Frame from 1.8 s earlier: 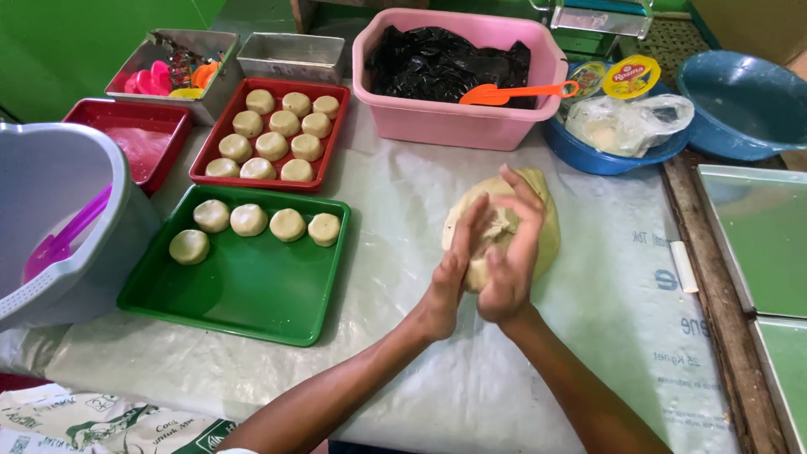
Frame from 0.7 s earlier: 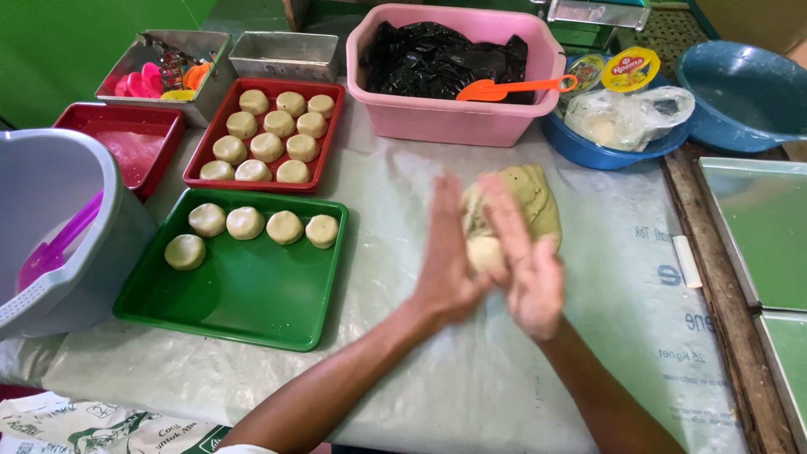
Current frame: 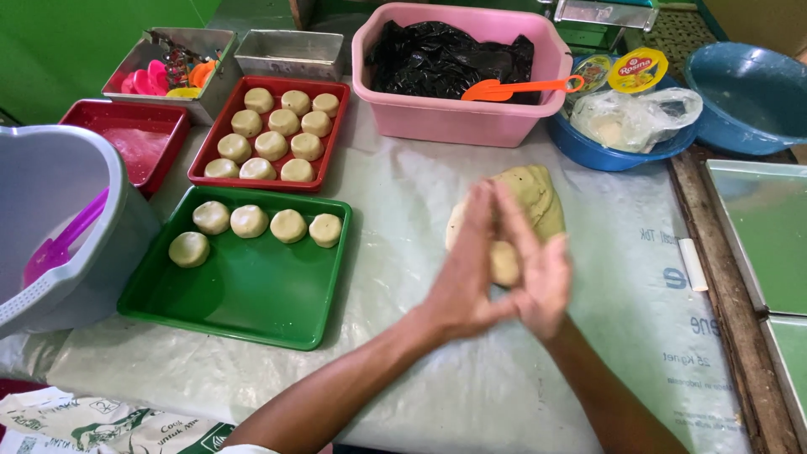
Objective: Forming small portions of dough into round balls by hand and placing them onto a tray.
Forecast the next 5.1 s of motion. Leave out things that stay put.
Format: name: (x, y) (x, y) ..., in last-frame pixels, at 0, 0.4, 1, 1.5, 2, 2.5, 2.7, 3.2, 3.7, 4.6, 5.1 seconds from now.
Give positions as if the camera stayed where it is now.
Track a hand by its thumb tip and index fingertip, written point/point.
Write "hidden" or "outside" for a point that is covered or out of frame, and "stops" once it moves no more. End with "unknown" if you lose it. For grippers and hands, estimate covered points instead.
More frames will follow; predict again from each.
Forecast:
small round dough ball: (503, 262) (500, 258) (495, 252) (492, 247) (472, 229) (476, 239) (482, 244) (481, 243) (475, 242) (489, 245) (483, 245)
left hand: (541, 306)/(491, 185) (501, 254)/(464, 167) (487, 242)/(451, 166) (509, 249)/(498, 257) (479, 207)/(486, 214) (493, 243)/(462, 192) (486, 230)/(458, 189) (501, 251)/(475, 193) (486, 238)/(464, 190) (504, 267)/(478, 195) (493, 239)/(472, 193)
right hand: (561, 225)/(494, 174) (502, 255)/(467, 246) (492, 245)/(474, 283) (553, 242)/(502, 177) (465, 249)/(475, 205) (464, 260)/(462, 210) (456, 252)/(460, 215) (461, 256)/(459, 210) (459, 261)/(462, 215) (474, 257)/(469, 226) (460, 257)/(459, 215)

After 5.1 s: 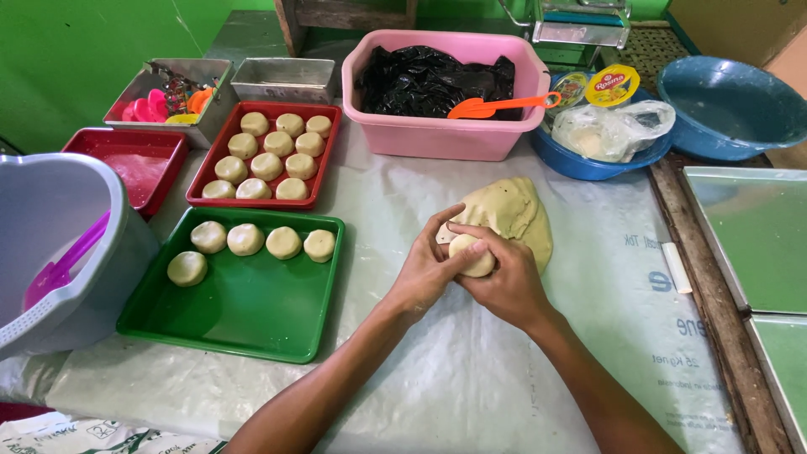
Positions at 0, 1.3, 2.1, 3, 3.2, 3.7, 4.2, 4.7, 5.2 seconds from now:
small round dough ball: (472, 255) (475, 257) (467, 258) (480, 260) (477, 264) (462, 247) (454, 239) (451, 253) (452, 256)
left hand: (481, 249)/(460, 205) (482, 264)/(461, 202) (471, 245)/(453, 206) (489, 273)/(466, 208) (487, 268)/(466, 211) (470, 244)/(460, 207) (494, 255)/(483, 230) (491, 275)/(474, 262) (490, 276)/(471, 262)
right hand: (450, 267)/(447, 226) (449, 273)/(449, 228) (444, 272)/(447, 235) (453, 265)/(451, 244) (452, 269)/(453, 249) (448, 271)/(455, 228) (459, 254)/(457, 224) (451, 256)/(437, 239) (454, 257)/(438, 239)

